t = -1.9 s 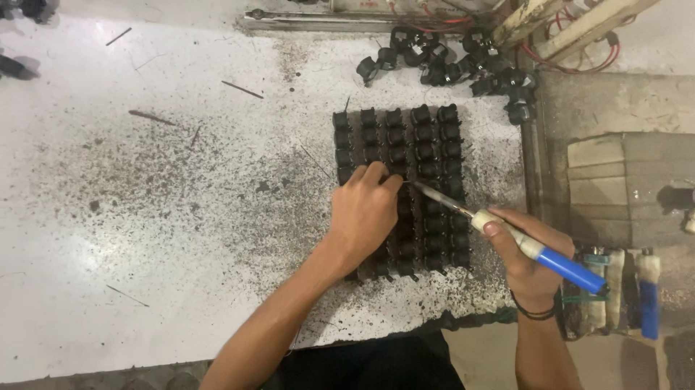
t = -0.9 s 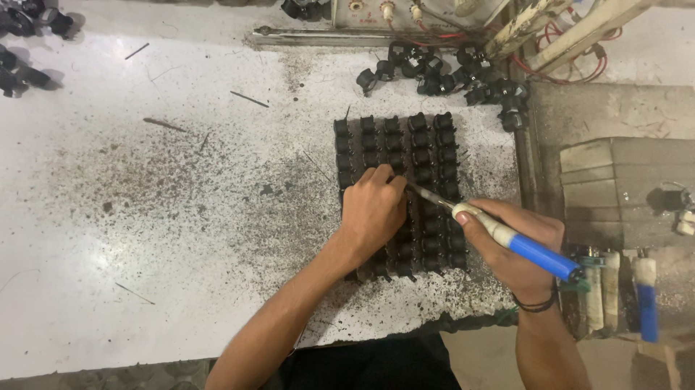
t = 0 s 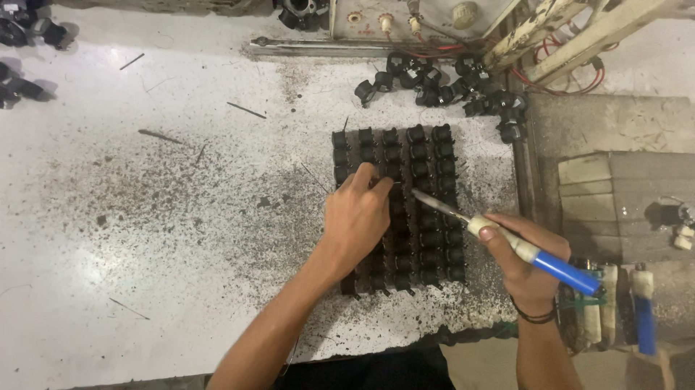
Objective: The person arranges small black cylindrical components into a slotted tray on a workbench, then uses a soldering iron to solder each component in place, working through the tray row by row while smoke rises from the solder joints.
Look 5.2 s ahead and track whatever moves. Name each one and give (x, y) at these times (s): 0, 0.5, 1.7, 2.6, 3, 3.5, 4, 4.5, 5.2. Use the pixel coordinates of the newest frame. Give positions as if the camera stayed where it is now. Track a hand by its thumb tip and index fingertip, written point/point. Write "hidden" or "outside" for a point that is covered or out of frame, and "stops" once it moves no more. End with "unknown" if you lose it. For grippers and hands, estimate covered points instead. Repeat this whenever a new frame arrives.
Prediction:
blue-handled soldering iron: (515, 244) (511, 229) (497, 220) (556, 275) (560, 286) outside (680, 300) (693, 297) (693, 297)
cream-handled soldering iron with teal collar: (592, 310) (592, 310) (592, 310) (592, 310) (592, 310) (592, 310) (592, 310) (592, 310) (482, 306)
thin solder wire: (394, 182) (400, 179) (400, 173) (400, 129) (407, 133) (419, 198) (433, 270) (448, 352) (422, 257)
left hand: (379, 195)/(386, 185) (386, 195)/(389, 188) (390, 188)/(393, 184) (385, 142)/(396, 129) (391, 144)/(400, 134) (203, 131)/(207, 118) (290, 256)/(290, 247) (433, 353)/(442, 349) (483, 309)/(491, 308)
right hand: (485, 229)/(491, 213) (481, 213)/(486, 197) (459, 202)/(466, 190) (532, 249)/(537, 234) (532, 262)/(539, 247) outside (636, 302)/(652, 296) (597, 300)/(619, 296) (462, 336)/(479, 327)

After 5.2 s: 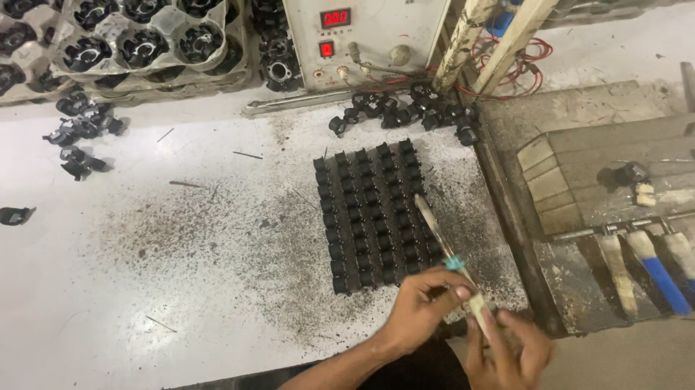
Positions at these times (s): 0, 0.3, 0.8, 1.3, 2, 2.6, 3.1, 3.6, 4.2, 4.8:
cream-handled soldering iron with teal collar: (469, 292) (465, 272) (466, 207) (464, 205) (460, 192) (452, 188) (439, 182) (437, 189) (419, 183) (439, 208)
thin solder wire: (406, 255) (391, 223) (370, 175) (374, 180) (373, 172) (371, 167) (374, 164) (348, 167) (355, 169) (354, 180)
left hand: (467, 293)/(475, 291) (455, 272)/(465, 270) (358, 173)/(365, 171) (363, 187)/(368, 183) (340, 156)/(347, 146) (362, 173)/(364, 169) (365, 177)/(370, 165) (335, 176)/(341, 167) (346, 188)/(350, 176) (338, 193)/(347, 179)
right hand: (462, 329)/(473, 316) (460, 287)/(467, 244) (442, 204)/(444, 183) (443, 201)/(442, 181) (440, 188)/(440, 169) (430, 184)/(430, 165) (420, 180)/(420, 159) (415, 186)/(417, 169) (396, 180)/(396, 162) (417, 201)/(419, 183)

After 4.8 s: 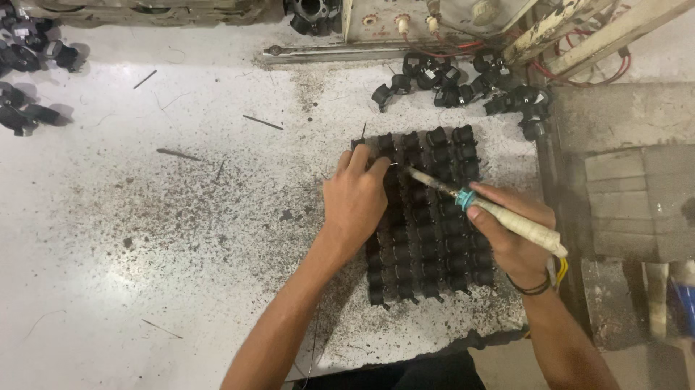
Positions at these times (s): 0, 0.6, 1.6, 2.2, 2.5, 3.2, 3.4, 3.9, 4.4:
cream-handled soldering iron with teal collar: (491, 211) (485, 201) (477, 228) (491, 254) (481, 251) (496, 274) (494, 274) (504, 272) (497, 298)
thin solder wire: (393, 164) (396, 166) (399, 183) (398, 201) (402, 198) (402, 221) (402, 221) (396, 219) (405, 239)
left hand: (371, 177)/(385, 161) (376, 176)/(386, 163) (381, 199)/(392, 182) (383, 209)/(391, 198) (388, 216)/(394, 203) (388, 231)/(394, 218) (390, 229)/(395, 220) (386, 222)/(386, 216) (390, 250)/(398, 236)
right hand: (474, 206)/(479, 183) (467, 198)/(470, 174) (460, 226)/(466, 202) (475, 247)/(479, 224) (462, 245)/(466, 220) (480, 267)/(485, 244) (476, 266)/(479, 242) (477, 266)/(483, 242) (480, 292)/(487, 268)

